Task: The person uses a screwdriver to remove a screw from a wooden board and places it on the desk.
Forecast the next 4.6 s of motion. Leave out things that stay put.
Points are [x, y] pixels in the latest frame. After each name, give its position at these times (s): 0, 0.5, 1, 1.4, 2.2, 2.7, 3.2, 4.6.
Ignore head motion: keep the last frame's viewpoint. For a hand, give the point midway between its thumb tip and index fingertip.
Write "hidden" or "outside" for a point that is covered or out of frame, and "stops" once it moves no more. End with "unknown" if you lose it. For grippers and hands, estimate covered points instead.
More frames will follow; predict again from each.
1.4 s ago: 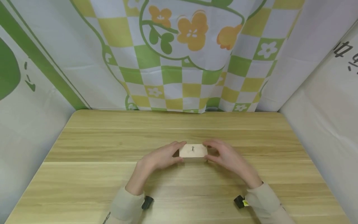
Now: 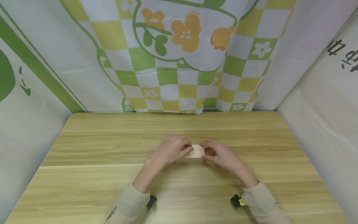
small metal screw: hidden hidden hidden hidden hidden [188, 150] [182, 165] hidden
left hand: [188, 147] [185, 148] [188, 146] [187, 147] [187, 144] [183, 148] [179, 161] unknown

